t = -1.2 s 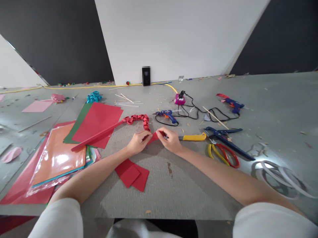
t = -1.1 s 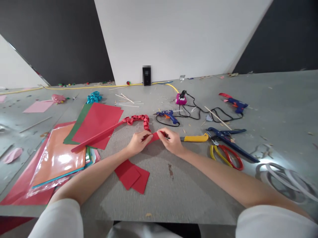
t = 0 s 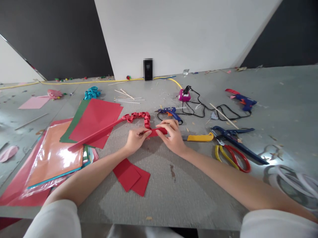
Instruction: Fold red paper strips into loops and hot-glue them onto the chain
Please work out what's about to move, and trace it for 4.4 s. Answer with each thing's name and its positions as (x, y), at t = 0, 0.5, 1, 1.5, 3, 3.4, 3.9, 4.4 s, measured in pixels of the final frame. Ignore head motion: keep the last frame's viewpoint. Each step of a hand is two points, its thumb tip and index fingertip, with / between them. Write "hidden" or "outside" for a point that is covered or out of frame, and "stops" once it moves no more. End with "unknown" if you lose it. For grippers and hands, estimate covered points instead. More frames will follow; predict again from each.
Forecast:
right hand: (158, 130)/(157, 128) (155, 132)/(155, 133) (158, 127)/(159, 131) (160, 127)/(160, 130) (156, 131)/(156, 134) (167, 122)/(165, 126) (162, 135)/(158, 132) (162, 126)/(163, 134)

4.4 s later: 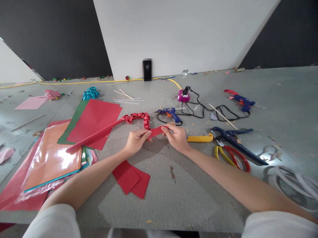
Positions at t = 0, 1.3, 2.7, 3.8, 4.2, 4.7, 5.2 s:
short red paper strip: (156, 132) (149, 119) (150, 123) (152, 126) stops
small blue hot glue gun with orange trigger: (170, 112) (180, 104) (166, 117) (164, 119) stops
left hand: (151, 131)/(151, 140) (141, 123)/(141, 128) (145, 127)/(146, 128) stops
right hand: (162, 127)/(163, 135) (181, 112)/(184, 106) (163, 125)/(168, 121) (163, 127)/(166, 120) stops

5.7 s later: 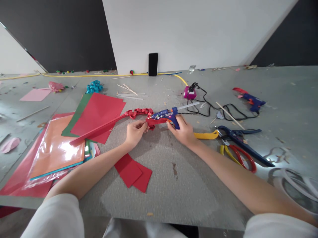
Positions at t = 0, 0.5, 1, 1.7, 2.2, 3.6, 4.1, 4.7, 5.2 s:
short red paper strip: (157, 122) (155, 120) (154, 120) (153, 119) (151, 117) (149, 116) (152, 115) (157, 118) (160, 121)
small blue hot glue gun with orange trigger: (168, 116) (168, 114) (169, 114) (170, 113) (171, 112) (174, 108) (181, 105) (178, 110) (180, 110)
left hand: (148, 123)/(149, 125) (148, 122)/(148, 125) (146, 122)/(148, 124) (145, 121)/(146, 122) (145, 121)/(145, 121) (142, 119)/(143, 121) (144, 119)/(144, 121) (148, 121)/(148, 122) (150, 123)/(150, 124)
right hand: (168, 123)/(169, 118) (168, 122)/(169, 117) (169, 122)/(170, 115) (170, 121)/(171, 115) (171, 120)/(171, 115) (174, 117)/(175, 111) (179, 112)/(180, 111) (178, 115)/(177, 114) (167, 122)/(166, 127)

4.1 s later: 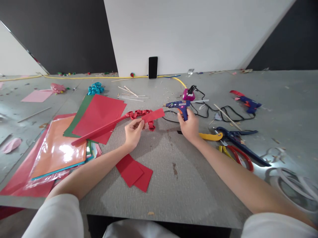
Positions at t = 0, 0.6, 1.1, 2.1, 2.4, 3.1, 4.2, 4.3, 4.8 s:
short red paper strip: (153, 116) (158, 119) (160, 122) (158, 123) (158, 123) (158, 124) (163, 129) (164, 128) (162, 131)
left hand: (144, 120)/(145, 122) (149, 122)/(149, 123) (151, 124)/(151, 125) (152, 125)/(154, 129) (152, 125)/(154, 127) (151, 125)/(152, 124) (155, 129)/(157, 131) (156, 129)/(158, 131) (160, 138)/(158, 130)
right hand: (178, 114)/(179, 113) (178, 116)/(176, 116) (167, 123)/(166, 128) (166, 123)/(164, 130) (166, 123)/(164, 128) (167, 124)/(162, 125) (162, 135)/(160, 125) (163, 134)/(161, 125) (162, 135)/(159, 129)

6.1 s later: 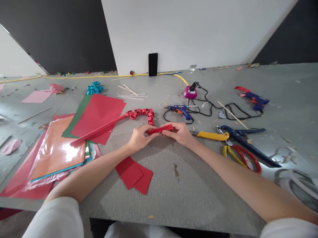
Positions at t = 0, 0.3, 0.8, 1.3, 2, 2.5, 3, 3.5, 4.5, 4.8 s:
right hand: (162, 132)/(159, 129) (161, 132)/(159, 130) (161, 131)/(159, 130) (161, 131)/(159, 131) (161, 130)/(159, 131) (161, 130)/(160, 133) (161, 133)/(159, 136) (162, 130)/(161, 133) (168, 122)/(166, 128) (163, 129)/(161, 133)

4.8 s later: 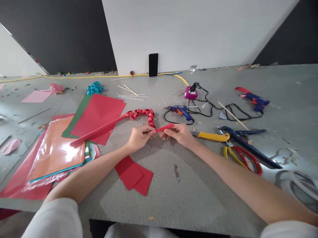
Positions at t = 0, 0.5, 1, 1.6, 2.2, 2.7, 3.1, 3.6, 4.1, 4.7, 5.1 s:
left hand: (156, 131)/(156, 133) (159, 134)/(154, 141) (159, 137)/(155, 143) (159, 134)/(159, 134) (157, 135)/(158, 138) (157, 134)/(159, 136) (157, 132)/(160, 131) (158, 133)/(160, 131) (157, 132)/(159, 131) (157, 131)/(158, 131) (157, 133)/(158, 134)

